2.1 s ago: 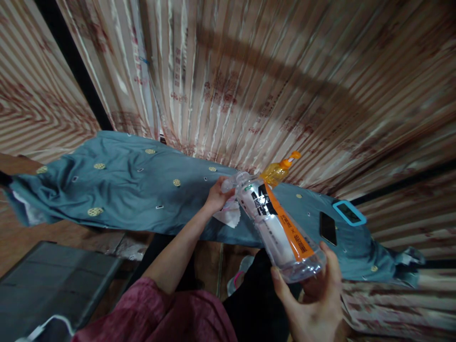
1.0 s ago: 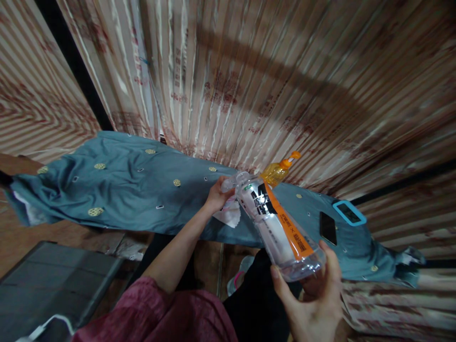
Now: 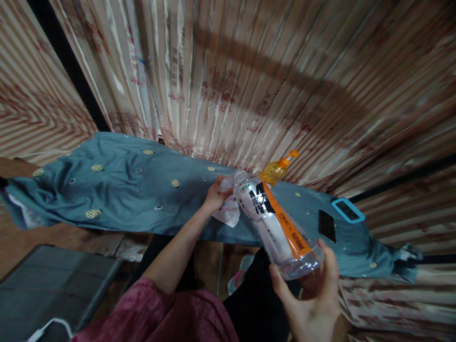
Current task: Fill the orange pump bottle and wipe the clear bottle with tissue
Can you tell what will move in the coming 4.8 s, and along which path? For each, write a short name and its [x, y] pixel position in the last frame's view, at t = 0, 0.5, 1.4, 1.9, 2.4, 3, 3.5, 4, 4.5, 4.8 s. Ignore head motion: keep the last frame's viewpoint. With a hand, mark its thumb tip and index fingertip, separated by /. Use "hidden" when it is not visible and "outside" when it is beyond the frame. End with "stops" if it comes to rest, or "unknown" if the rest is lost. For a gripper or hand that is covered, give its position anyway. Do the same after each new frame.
large clear bottle with orange and white label: [276, 226] [276, 226] [275, 226] [275, 226] [276, 226] [274, 224] [275, 225] [277, 228] [280, 232] [281, 234]
right hand: [270, 261]/[319, 239] [269, 261]/[320, 240] [271, 261]/[321, 239] [270, 263]/[318, 240] [270, 266]/[323, 242] [271, 263]/[318, 241] [273, 265]/[320, 242] [276, 265]/[321, 244] [275, 268]/[326, 247] [274, 269]/[328, 250]

